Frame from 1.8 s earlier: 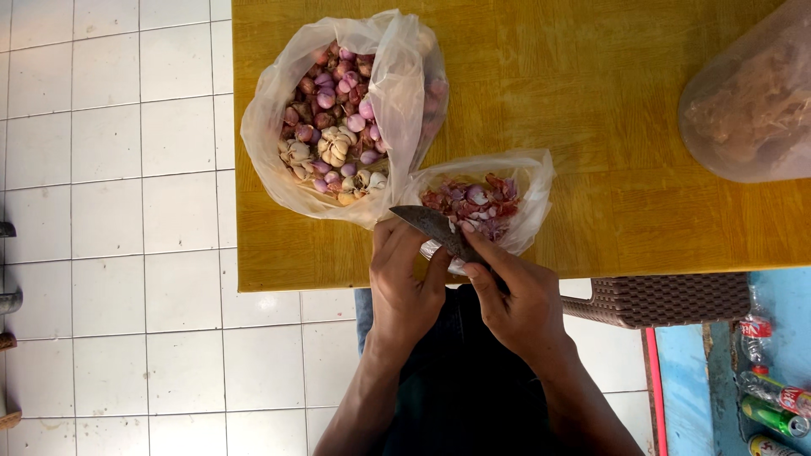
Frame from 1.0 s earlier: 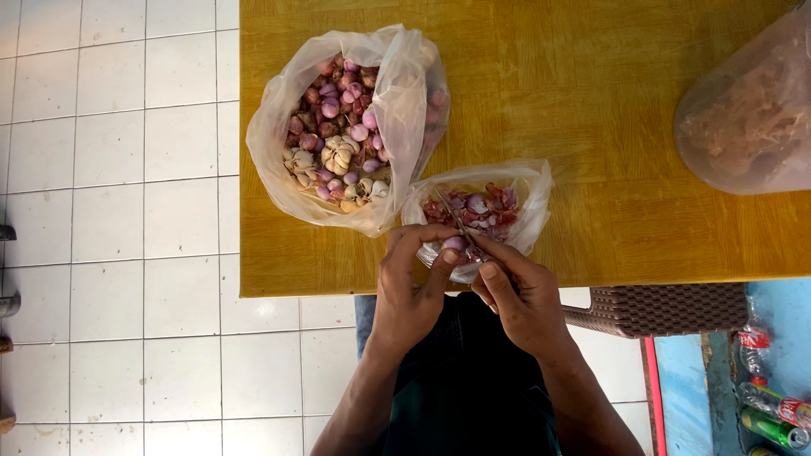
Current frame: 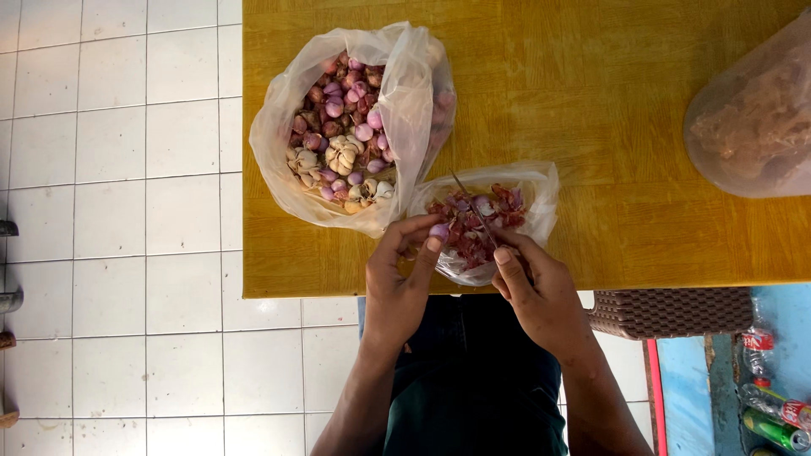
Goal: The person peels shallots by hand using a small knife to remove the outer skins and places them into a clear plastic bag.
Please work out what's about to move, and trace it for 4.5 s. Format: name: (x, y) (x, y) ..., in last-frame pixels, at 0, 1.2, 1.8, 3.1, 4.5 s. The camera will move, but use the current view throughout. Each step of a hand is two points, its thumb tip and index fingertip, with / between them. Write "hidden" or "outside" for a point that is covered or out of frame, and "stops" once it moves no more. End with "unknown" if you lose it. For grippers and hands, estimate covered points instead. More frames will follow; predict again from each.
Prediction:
small dark-bladed knife: (482, 220) (465, 242) (466, 243) (460, 248) (465, 237)
pale purple shallot: (440, 233) (453, 247) (452, 243) hidden (452, 243)
left hand: (438, 238)/(436, 220) (455, 254)/(450, 234) stops
right hand: (499, 253)/(489, 240) (481, 272)/(476, 238) (484, 273)/(487, 224) (477, 277)/(479, 228) (483, 268)/(471, 237)

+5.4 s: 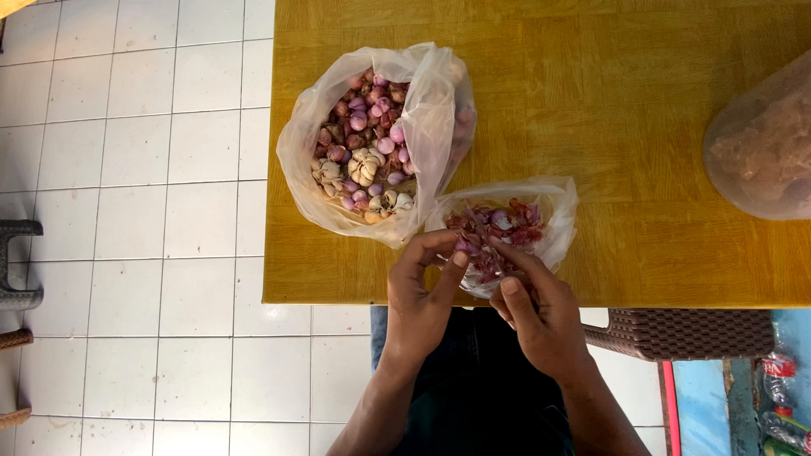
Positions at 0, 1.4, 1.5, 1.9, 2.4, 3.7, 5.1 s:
small dark-bladed knife: (489, 248) (475, 259) (477, 256) (486, 249) (483, 247) (500, 233) (474, 251)
pale purple shallot: (464, 248) (463, 250) (467, 249) (471, 245) (469, 245) (448, 236) (467, 251)
left hand: (464, 254)/(461, 235) (471, 257)/(468, 239) (476, 256)/(473, 240) (475, 254)/(473, 231) (474, 254)/(464, 224) (442, 241)/(451, 224) (463, 256)/(473, 229)
right hand: (506, 280)/(494, 246) (492, 288)/(491, 239) (493, 286)/(485, 247) (505, 280)/(488, 249) (501, 278)/(484, 246) (517, 261)/(502, 249) (495, 286)/(478, 247)

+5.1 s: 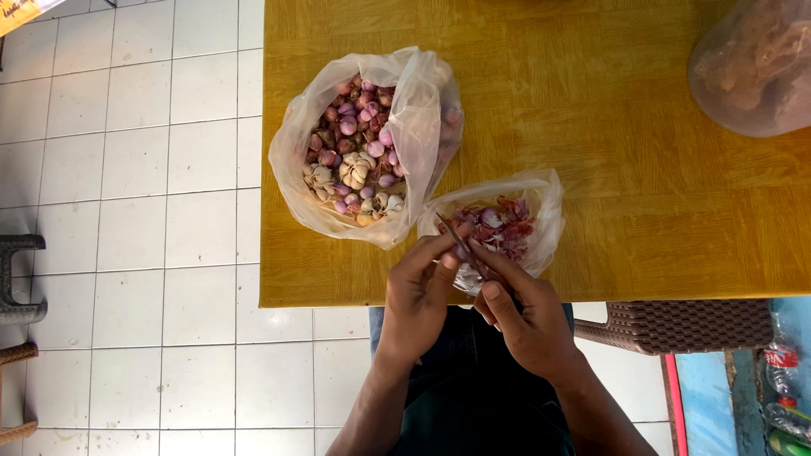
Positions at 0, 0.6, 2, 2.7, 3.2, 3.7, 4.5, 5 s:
small dark-bladed knife: (468, 251) (484, 244) (469, 267) (500, 251) (467, 267) (497, 245) (490, 240) (474, 253)
left hand: (456, 256)/(466, 229) (470, 261)/(469, 233) (461, 263)/(469, 238) (467, 265)/(466, 236) (460, 267)/(466, 239) (465, 268)/(464, 244) (466, 264)/(463, 244) (467, 268)/(468, 251)
right hand: (489, 285)/(472, 248) (482, 283)/(479, 244) (485, 294)/(495, 240) (510, 279)/(499, 242) (482, 291)/(484, 250) (514, 275)/(497, 244) (509, 273)/(490, 249) (494, 285)/(485, 254)

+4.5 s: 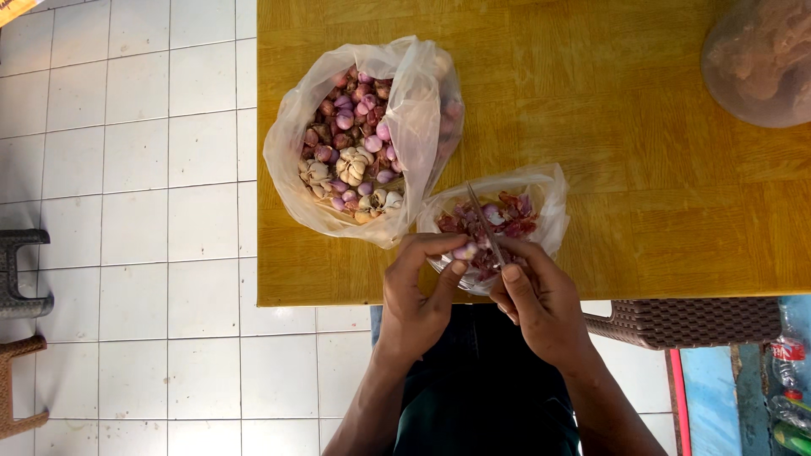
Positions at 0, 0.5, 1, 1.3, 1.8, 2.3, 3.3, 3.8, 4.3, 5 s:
small dark-bladed knife: (489, 234) (472, 248) (481, 231) (479, 231) (451, 259) (456, 252) (478, 227) (487, 226) (501, 221) (506, 214)
pale purple shallot: (465, 251) (465, 257) (446, 239) (443, 236) (452, 241) (449, 248) (442, 243) (343, 198) (350, 167) (332, 162)
left hand: (464, 261)/(460, 240) (464, 264)/(465, 248) (438, 242)/(444, 230) (435, 240)/(440, 231) (445, 246)/(457, 236) (446, 253)/(460, 241) (440, 251)/(444, 232) (343, 192)/(336, 184) (351, 171)/(347, 153) (313, 150)/(313, 133)
right hand: (508, 267)/(489, 243) (493, 280)/(484, 248) (501, 267)/(491, 250) (496, 265)/(502, 253) (470, 286)/(475, 233) (476, 284)/(472, 247) (495, 265)/(496, 252) (502, 260)/(506, 235) (510, 250)/(511, 248) (513, 248)/(522, 242)

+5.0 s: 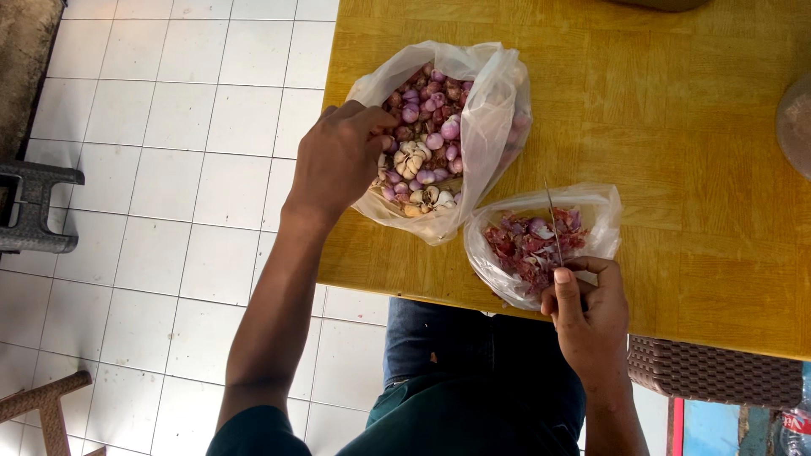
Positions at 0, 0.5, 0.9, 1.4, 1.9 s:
small dark-bladed knife: (556, 237) (556, 236) (557, 246) (571, 256) (540, 259)
small reddish unpeeled shallot: hidden (383, 134) (467, 208) (539, 269) (522, 272)
left hand: (385, 140)/(389, 125) (382, 132)/(381, 126) (461, 210)/(466, 197) (533, 270)/(531, 262) (517, 266)/(516, 257)
right hand: (559, 270)/(566, 266) (561, 272)/(565, 254) (546, 280)/(564, 255) (542, 284)/(550, 269) (527, 289)/(531, 279)

